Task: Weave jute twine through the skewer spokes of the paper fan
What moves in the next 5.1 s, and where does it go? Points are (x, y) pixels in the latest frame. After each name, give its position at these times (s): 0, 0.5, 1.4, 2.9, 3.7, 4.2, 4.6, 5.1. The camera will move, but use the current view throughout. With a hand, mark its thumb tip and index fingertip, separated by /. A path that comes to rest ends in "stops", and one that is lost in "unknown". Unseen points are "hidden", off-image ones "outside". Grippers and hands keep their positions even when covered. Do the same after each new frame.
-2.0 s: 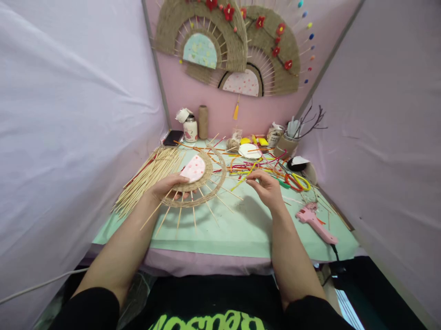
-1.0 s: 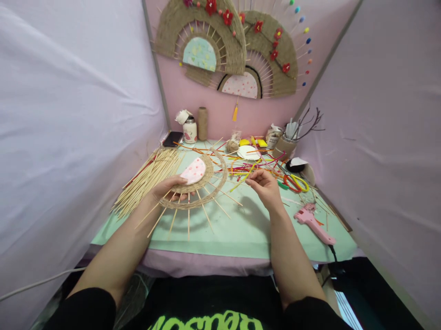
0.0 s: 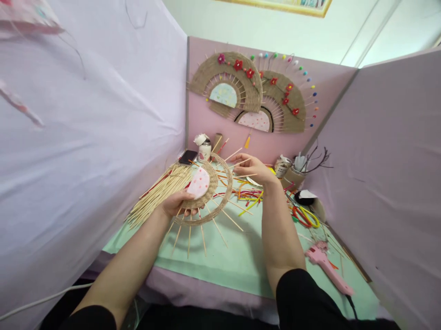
semicircular skewer fan with red tassel: (207, 190) (213, 194) (218, 202) (223, 212) (226, 220) (222, 214) (223, 213) (228, 228)
loose length of jute twine: (233, 165) (254, 168) (247, 170) (245, 172) (256, 167) (247, 172) (237, 177) (243, 178)
left hand: (196, 197)/(203, 199) (201, 200)/(207, 201) (204, 208)/(211, 209) (208, 219)/(215, 219) (209, 225)/(218, 226) (206, 221)/(218, 222) (208, 221)/(219, 223) (211, 233)/(222, 234)
right hand: (234, 172)/(231, 163) (257, 169)/(255, 164) (249, 173)/(248, 168) (246, 174)/(246, 170) (256, 170)/(256, 166) (245, 170)/(247, 174) (227, 177)/(229, 179) (242, 180)/(243, 180)

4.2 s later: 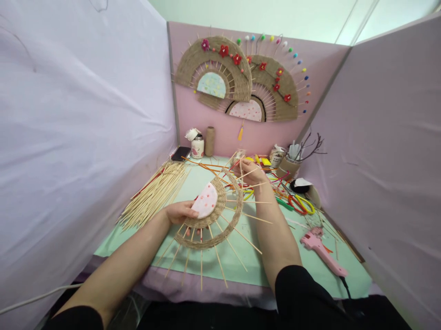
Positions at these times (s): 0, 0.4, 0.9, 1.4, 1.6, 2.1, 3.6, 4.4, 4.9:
semicircular skewer fan with red tassel: (214, 209) (215, 209) (220, 223) (220, 221) (219, 217) (220, 210) (224, 225) (229, 226) (230, 227)
loose length of jute twine: (238, 165) (228, 171) (234, 171) (249, 169) (248, 165) (230, 171) (226, 189) (235, 188) (243, 182)
left hand: (197, 218)/(211, 218) (199, 217)/(212, 218) (203, 229)/(215, 229) (203, 227)/(216, 225) (202, 224)/(215, 221) (206, 220)/(218, 218) (211, 187)/(212, 190) (221, 181)/(220, 187) (225, 191)/(226, 185)
right hand: (236, 163)/(239, 166) (218, 171)/(221, 173) (234, 173)/(235, 173) (249, 171)/(250, 171) (251, 165)/(251, 166) (228, 177)/(228, 177) (221, 194)/(221, 193) (232, 187)/(231, 188) (242, 182)/(242, 181)

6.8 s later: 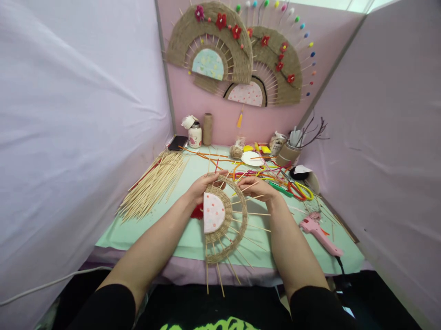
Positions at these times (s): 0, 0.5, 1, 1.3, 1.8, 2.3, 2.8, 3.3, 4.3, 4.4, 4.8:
semicircular skewer fan with red tassel: (225, 213) (219, 211) (217, 208) (216, 207) (213, 199) (211, 192) (210, 193) (210, 192) stops
loose length of jute twine: (239, 183) (244, 181) (262, 167) (260, 167) (255, 169) (243, 178) (243, 178) (260, 169) (242, 182) stops
left hand: (220, 174)/(227, 170) (211, 171)/(219, 167) (206, 170)/(214, 166) (206, 170)/(214, 165) (198, 165)/(204, 157) (190, 162)/(198, 154) (190, 163)/(202, 154) (190, 163)/(202, 156) (185, 163)/(193, 156) stops
right hand: (239, 189)/(237, 187) (243, 180)/(240, 184) (265, 162)/(263, 165) (261, 164)/(261, 165) (260, 164)/(256, 167) (261, 167)/(241, 179) (259, 168)/(242, 179) (272, 159)/(261, 168) (241, 178)/(241, 192) (242, 178)/(240, 192) (243, 176)/(236, 186)

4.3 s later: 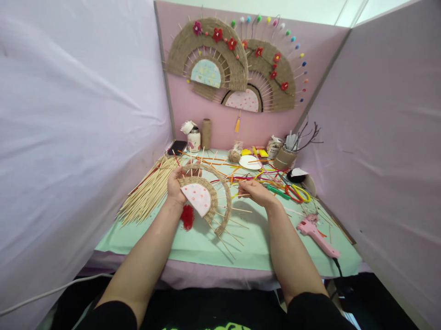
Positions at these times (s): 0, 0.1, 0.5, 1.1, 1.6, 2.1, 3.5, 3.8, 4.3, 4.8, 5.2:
semicircular skewer fan with red tassel: (206, 192) (206, 191) (207, 192) (215, 184) (207, 177) (206, 175) (195, 170) (208, 194) (211, 200) stops
loose length of jute twine: (240, 185) (240, 185) (239, 184) (247, 179) (259, 169) (256, 171) (273, 173) (269, 176) (266, 177) (254, 176) (254, 176)
left hand: (184, 167)/(192, 161) (183, 167)/(192, 161) (185, 166)/(192, 160) (207, 182)/(208, 179) (199, 175)/(200, 173) (197, 173)/(197, 170) (186, 177)/(188, 171) (199, 200)/(200, 196) (194, 220)/(199, 216) (237, 155)/(235, 146) (247, 153)/(247, 149)
right hand: (238, 181)/(239, 195) (240, 181)/(238, 195) (240, 179)/(234, 189) (249, 172)/(242, 181) (260, 164)/(253, 173) (257, 166)/(248, 172) (279, 163)/(270, 166) (274, 163)/(267, 169) (270, 168)/(265, 170) (252, 173)/(252, 181) (251, 175)/(253, 170)

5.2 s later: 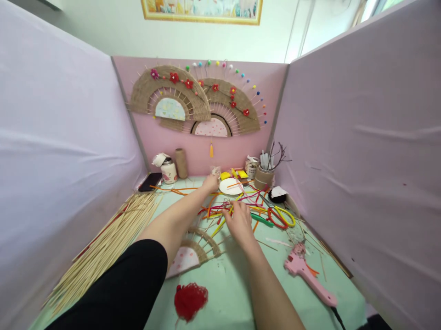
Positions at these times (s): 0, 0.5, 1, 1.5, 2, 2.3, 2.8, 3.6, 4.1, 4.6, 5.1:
ball of jute twine: (214, 182) (207, 186) (199, 209) (199, 210) (186, 209) (192, 208) (199, 209) (207, 214) stops
loose length of jute twine: (228, 210) (226, 209) (225, 208) (223, 207) (260, 197) (244, 210) (237, 234) hidden hidden hidden hidden
left hand: (222, 181)/(222, 176) (210, 186)/(208, 180) (205, 221)/(193, 201) (199, 220)/(194, 201) (185, 209)/(180, 205) (185, 210)/(187, 202) (202, 220)/(191, 201) (202, 227)/(199, 211) (201, 228)/(200, 216) (205, 227)/(198, 213) (202, 225)/(200, 224)
right hand: (225, 209)/(227, 202) (224, 204)/(233, 193) (207, 217)/(208, 208) (227, 207)/(226, 205) (264, 197)/(267, 198) (245, 200)/(255, 194) (203, 221)/(211, 197) (203, 228)/(214, 205) (204, 226)/(214, 213) (205, 223)/(220, 212) (203, 220)/(217, 210)

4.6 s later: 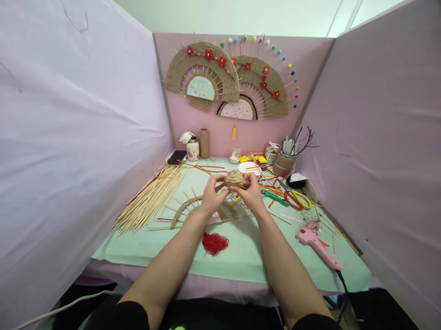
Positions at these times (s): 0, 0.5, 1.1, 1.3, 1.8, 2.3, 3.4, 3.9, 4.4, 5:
ball of jute twine: (234, 180) (232, 179) (233, 181) (232, 183) (228, 181) (226, 183) (222, 183) (220, 159) (220, 156) (220, 156)
loose length of jute twine: hidden hidden hidden hidden hidden hidden (246, 186) (261, 184) (267, 185) (257, 198)
left hand: (231, 189)/(226, 178) (228, 188)/(227, 187) (227, 185)/(224, 176) (227, 186)/(222, 178) (228, 187)/(221, 178) (222, 182)/(220, 183) (217, 178)/(224, 178) (219, 154)/(220, 154) (225, 195)/(225, 191) (183, 237)/(183, 229)
right hand: (232, 186)/(244, 180) (230, 184)/(242, 179) (230, 187)/(236, 171) (230, 190)/(237, 169) (234, 187)/(238, 173) (231, 187)/(237, 173) (246, 180)/(249, 177) (264, 176)/(268, 175) (267, 177)/(272, 176) (223, 195)/(222, 188)

